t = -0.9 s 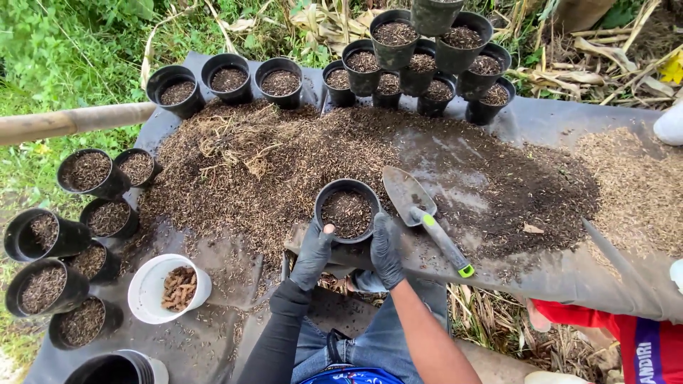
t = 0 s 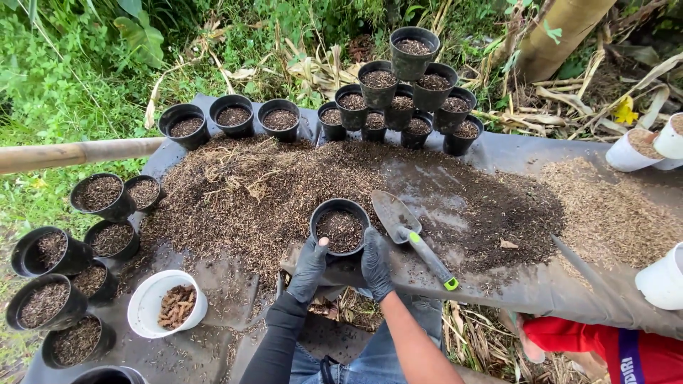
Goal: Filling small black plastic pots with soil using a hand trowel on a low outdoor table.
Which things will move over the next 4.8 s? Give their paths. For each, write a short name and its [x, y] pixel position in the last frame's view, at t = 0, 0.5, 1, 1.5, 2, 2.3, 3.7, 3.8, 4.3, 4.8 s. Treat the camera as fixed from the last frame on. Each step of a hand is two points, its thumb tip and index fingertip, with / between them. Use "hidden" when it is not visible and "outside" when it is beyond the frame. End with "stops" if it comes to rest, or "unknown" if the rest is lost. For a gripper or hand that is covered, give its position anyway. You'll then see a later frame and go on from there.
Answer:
left hand: [328, 230]/[330, 229] [327, 230]/[332, 226] [328, 231]/[333, 229] [323, 235]/[328, 231] [319, 234]/[324, 245] [322, 240]/[321, 238] [324, 235]/[325, 220] [325, 232]/[321, 215] [323, 233]/[328, 228] [331, 221]/[321, 202]
right hand: [368, 233]/[362, 229] [369, 229]/[360, 225] [369, 231]/[364, 222] [369, 231]/[367, 251] [368, 227]/[361, 243] [369, 229]/[359, 231] [370, 229]/[366, 247] [373, 226]/[359, 233] [387, 222]/[365, 210] [381, 225]/[370, 210]

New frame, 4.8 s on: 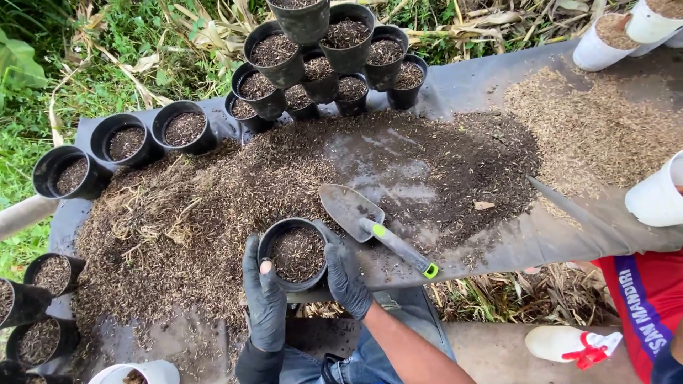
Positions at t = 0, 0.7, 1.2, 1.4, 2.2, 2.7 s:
left hand: [266, 265]/[252, 236] [318, 237]/[295, 203] [317, 236]/[293, 204] [318, 237]/[294, 206] [316, 237]/[294, 202] [320, 233]/[294, 203]
right hand: [330, 245]/[317, 220] [323, 244]/[311, 223] [316, 245]/[336, 208] [330, 246]/[379, 199] [318, 232]/[307, 221] [334, 262]/[356, 206]

